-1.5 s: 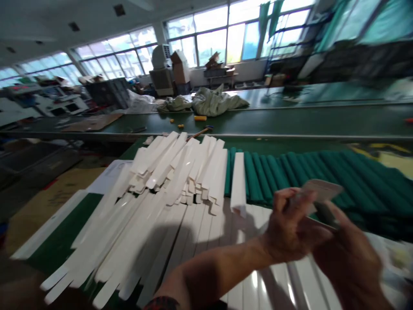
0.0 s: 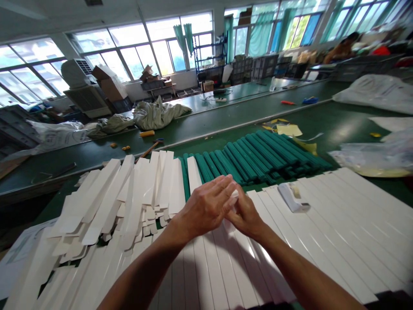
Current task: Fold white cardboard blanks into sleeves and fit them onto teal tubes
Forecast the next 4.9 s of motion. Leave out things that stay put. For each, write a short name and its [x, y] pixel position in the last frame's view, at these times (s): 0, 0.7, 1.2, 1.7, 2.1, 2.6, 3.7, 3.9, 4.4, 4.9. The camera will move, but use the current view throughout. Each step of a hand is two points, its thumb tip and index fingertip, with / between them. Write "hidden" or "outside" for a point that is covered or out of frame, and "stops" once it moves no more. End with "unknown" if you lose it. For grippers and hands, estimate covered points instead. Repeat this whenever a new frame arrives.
white cardboard sleeve: [230, 211] [243, 210] [255, 211] [254, 216] [261, 218] [230, 222] [227, 212] [225, 213] [224, 197] [245, 244]
left hand: [234, 201]/[242, 188] [232, 199]/[242, 184] [234, 200]/[241, 184] [236, 203]/[243, 188] [235, 201]/[243, 187] [235, 198]/[233, 178] [232, 210]/[241, 191] [228, 212]/[237, 190] [216, 197]/[208, 172] [189, 217]/[209, 207]
right hand: [223, 205]/[223, 183] [229, 211]/[226, 185] [304, 195]/[302, 200] [306, 197]/[305, 201] [306, 203]/[303, 205] [283, 201]/[288, 206] [238, 196]/[246, 203] [237, 198]/[243, 205] [227, 211]/[234, 205] [237, 228]/[242, 214]

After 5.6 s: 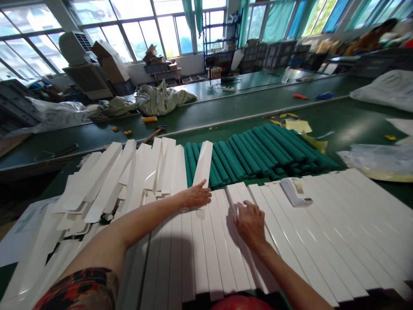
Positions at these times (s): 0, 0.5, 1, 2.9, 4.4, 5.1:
white cardboard sleeve: [250, 234] [285, 228] stops
white cardboard sleeve: [203, 165] [241, 171] [211, 176] [234, 205] [221, 201] [219, 191]
left hand: [206, 201]/[207, 204] [249, 182]/[235, 155] [221, 178]/[203, 162] [250, 203]/[217, 175] [214, 188]/[222, 175] [218, 187]/[227, 175]
right hand: [236, 213]/[237, 204] [220, 197]/[218, 184] [243, 168]/[248, 175] [260, 136]/[264, 137] [245, 181]/[226, 173] [211, 196]/[220, 168]

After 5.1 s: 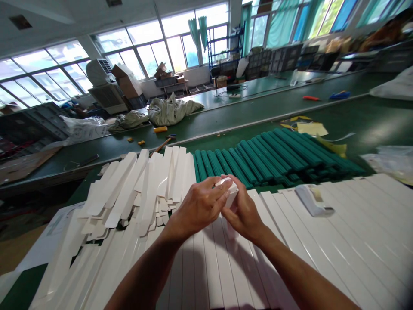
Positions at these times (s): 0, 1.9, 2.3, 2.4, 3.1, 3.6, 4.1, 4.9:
white cardboard sleeve: [229, 198] [243, 213] [242, 212] [239, 211] [230, 210] [229, 196] [228, 202] [238, 230]
left hand: [227, 194]/[236, 183] [233, 201]/[246, 190] [232, 200]/[236, 183] [231, 201]/[227, 179] [228, 193]/[235, 183] [232, 195]/[226, 176] [231, 208]/[236, 185] [197, 213]/[196, 192]

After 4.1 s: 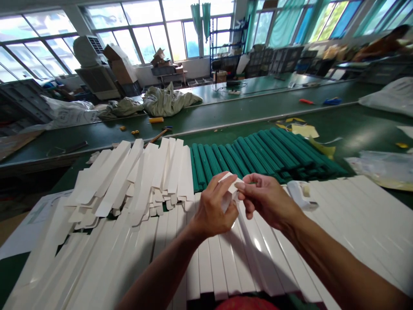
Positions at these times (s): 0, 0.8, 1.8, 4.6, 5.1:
white cardboard sleeve: [229, 194] [231, 222] [241, 232] hidden hidden
white cardboard sleeve: [185, 171] [185, 171] [191, 177] [222, 183] [227, 190]
left hand: [231, 200]/[238, 178] [193, 204]/[193, 184] [170, 173]/[173, 171] [236, 189]/[213, 169] [240, 198]/[218, 177]
right hand: [238, 185]/[243, 185] [230, 220]/[236, 208] [222, 221]/[233, 195] unknown

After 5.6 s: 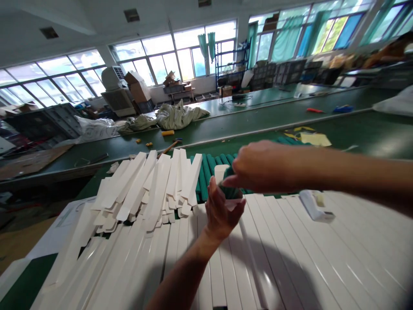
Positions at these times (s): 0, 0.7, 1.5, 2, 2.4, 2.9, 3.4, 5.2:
white cardboard sleeve: [229, 200] [228, 193] [239, 196] [240, 197] [240, 196] [238, 192] [251, 191] [235, 195]
left hand: [244, 201]/[214, 181] [220, 176]/[220, 165] [232, 190]/[234, 173] [233, 188]/[239, 178] [233, 190]/[242, 178] [236, 195]/[243, 183] [225, 189]/[232, 178] [236, 190]/[239, 172]
right hand: [240, 139]/[242, 154] [235, 177]/[225, 172] [234, 197]/[236, 173] [224, 199]/[235, 174] [224, 200]/[231, 176] [224, 202]/[226, 183] [282, 199]/[285, 185] [286, 199]/[290, 201]

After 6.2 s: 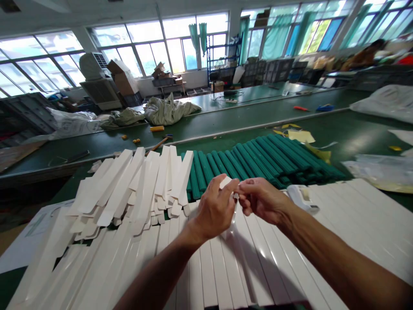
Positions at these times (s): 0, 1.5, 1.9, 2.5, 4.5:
white cardboard sleeve: [230, 205] [226, 249] [230, 259] stops
white cardboard sleeve: [184, 175] [184, 175] [188, 185] [200, 215] [242, 204]
left hand: [232, 198]/[238, 179] [199, 195]/[187, 182] unknown
right hand: [233, 191]/[242, 195] [223, 227]/[231, 209] [212, 214]/[211, 193] [206, 225]/[197, 212] unknown

